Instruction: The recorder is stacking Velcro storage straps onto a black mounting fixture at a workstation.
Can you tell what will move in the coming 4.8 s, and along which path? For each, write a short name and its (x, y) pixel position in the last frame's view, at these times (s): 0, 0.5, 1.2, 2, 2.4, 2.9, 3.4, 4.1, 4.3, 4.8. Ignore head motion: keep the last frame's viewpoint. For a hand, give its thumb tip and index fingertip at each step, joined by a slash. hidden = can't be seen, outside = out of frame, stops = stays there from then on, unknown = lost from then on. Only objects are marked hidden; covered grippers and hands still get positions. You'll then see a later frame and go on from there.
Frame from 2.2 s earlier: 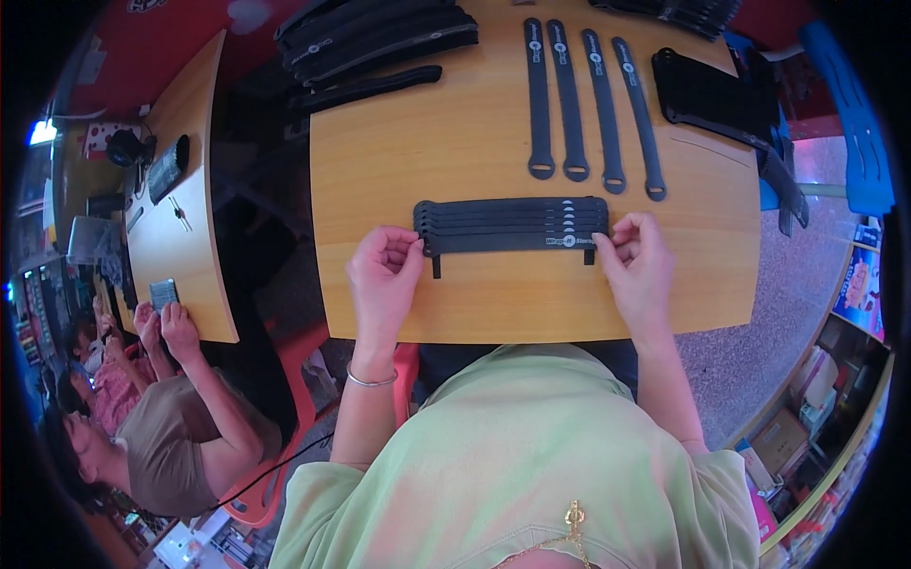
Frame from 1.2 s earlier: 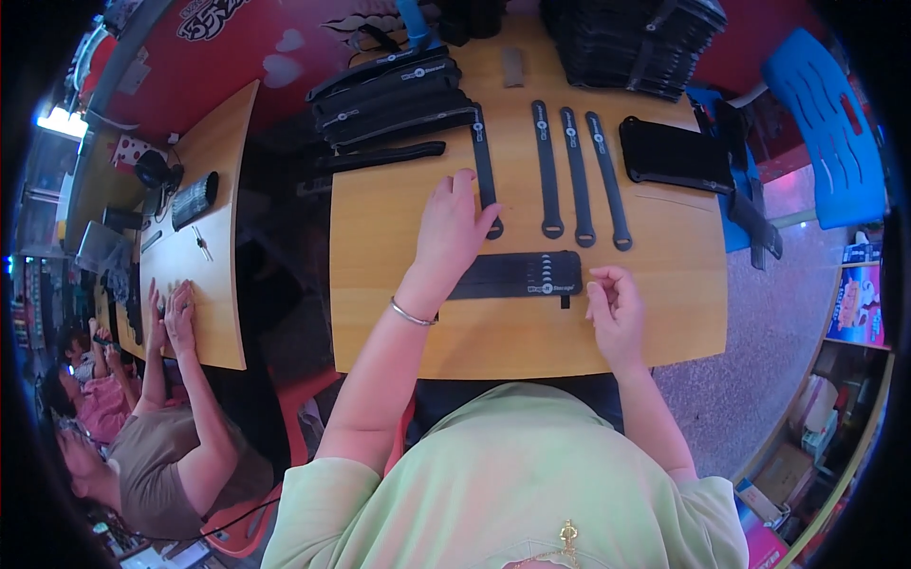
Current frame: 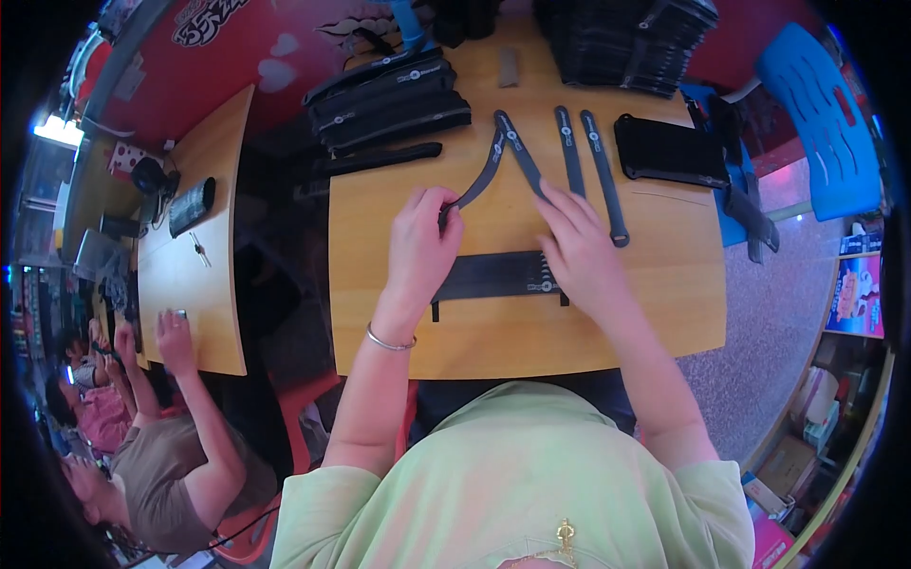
gray Velcro strap with white logo: (483, 176) (447, 235) (500, 319) (503, 297) stops
gray Velcro strap with white logo: (531, 171) (520, 150) (524, 180) stops
left hand: (457, 206)/(457, 199) (360, 270)/(364, 263) (442, 322)/(445, 305) (429, 298)/(424, 294) stops
right hand: (551, 229)/(549, 197) (536, 196)/(536, 165) (589, 308)/(577, 302) (592, 293)/(595, 284) (590, 291)/(597, 286) (587, 291)/(594, 287) stops

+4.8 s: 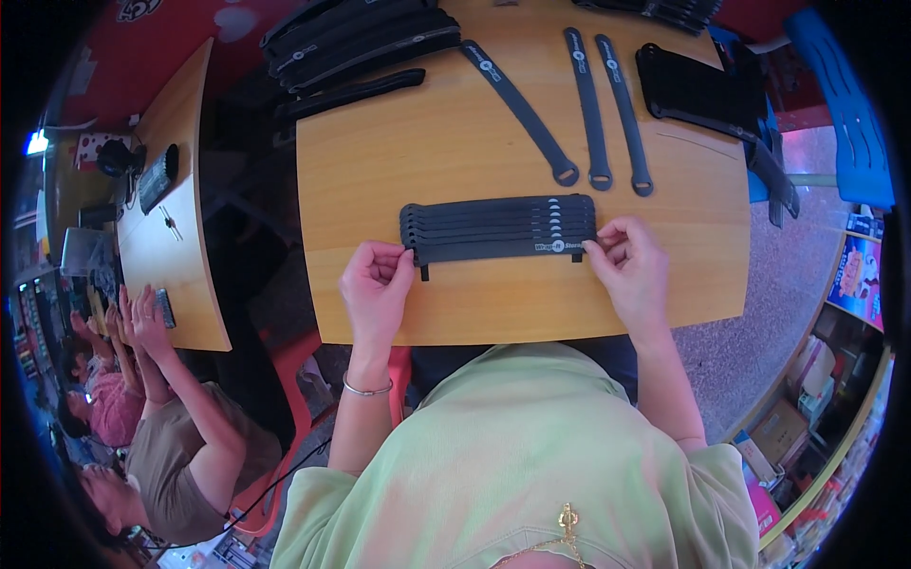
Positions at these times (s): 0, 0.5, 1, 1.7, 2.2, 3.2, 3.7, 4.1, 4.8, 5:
gray Velcro strap with white logo: (524, 112) (524, 112) (514, 112) (615, 231) (511, 276) (498, 258) stops
left hand: (412, 249)/(405, 250) (450, 268)/(443, 244) (572, 301)/(565, 224) (515, 262)/(522, 248) (429, 277)/(434, 266) (415, 256)/(412, 253) (414, 256)/(411, 254) stops
right hand: (593, 242)/(608, 235) (605, 230)/(610, 221) (533, 135)/(545, 96) (567, 236)/(577, 217) (613, 267)/(605, 255) (597, 252)/(608, 242) (593, 251)/(603, 242) (591, 250)/(602, 244) (592, 246)/(603, 241) (599, 246)/(608, 241)

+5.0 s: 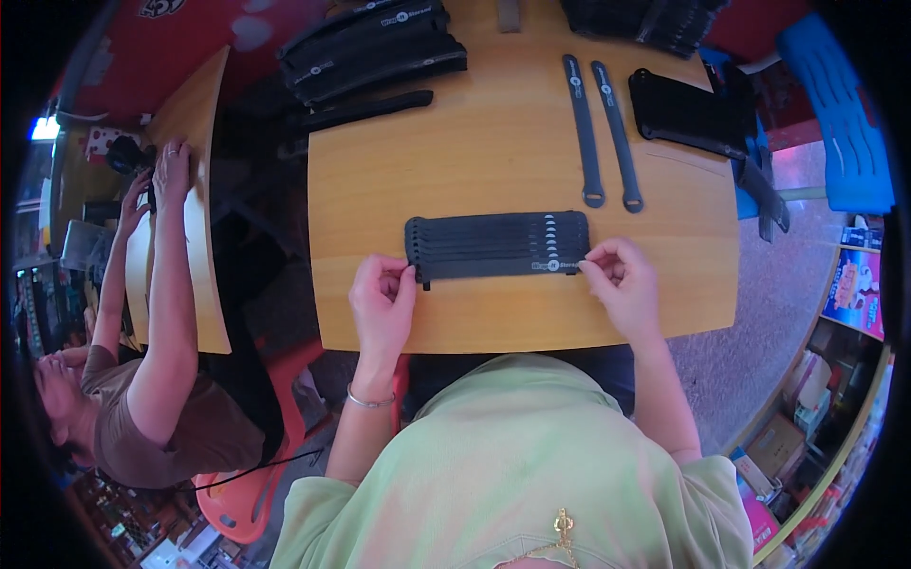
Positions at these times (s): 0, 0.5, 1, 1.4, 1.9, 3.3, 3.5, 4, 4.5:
gray Velcro strap with white logo: (585, 129) (583, 126) (584, 127) (582, 129) (566, 283) (498, 274) stops
left hand: (413, 268)/(409, 269) (548, 314)/(550, 255) (571, 328)/(572, 262) (572, 333)/(585, 268) (478, 296)/(486, 278) (416, 274)/(413, 270) stops
right hand: (591, 259)/(600, 255) (579, 144)/(593, 128) (584, 128)/(600, 104) (579, 129)/(590, 111) (570, 281)/(575, 267) (590, 269)/(601, 262) (590, 268)/(603, 262) (590, 267)/(602, 264) (586, 266)/(598, 267)

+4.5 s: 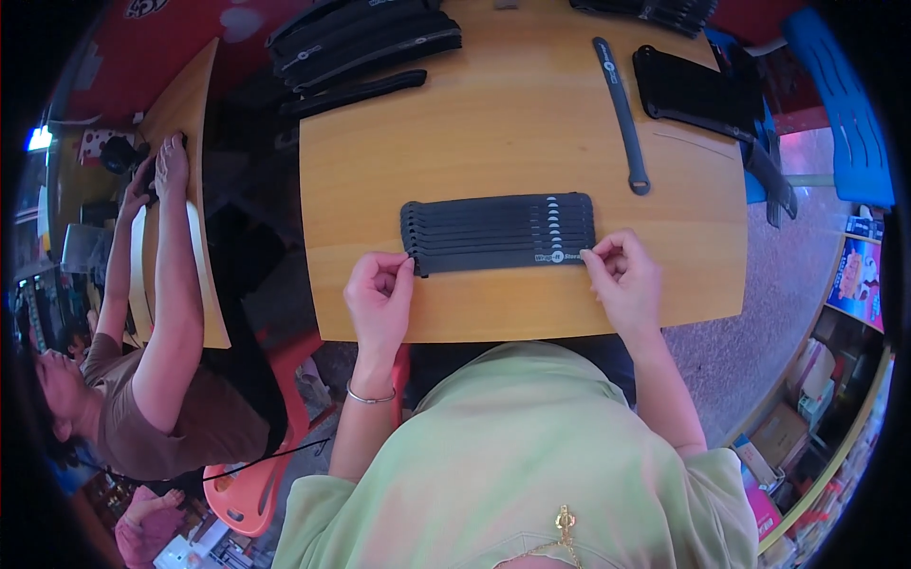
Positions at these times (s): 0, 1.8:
gray Velcro strap with white logo: (625, 114) (613, 169)
right hand: (591, 250)/(603, 252) (570, 222)/(565, 202)

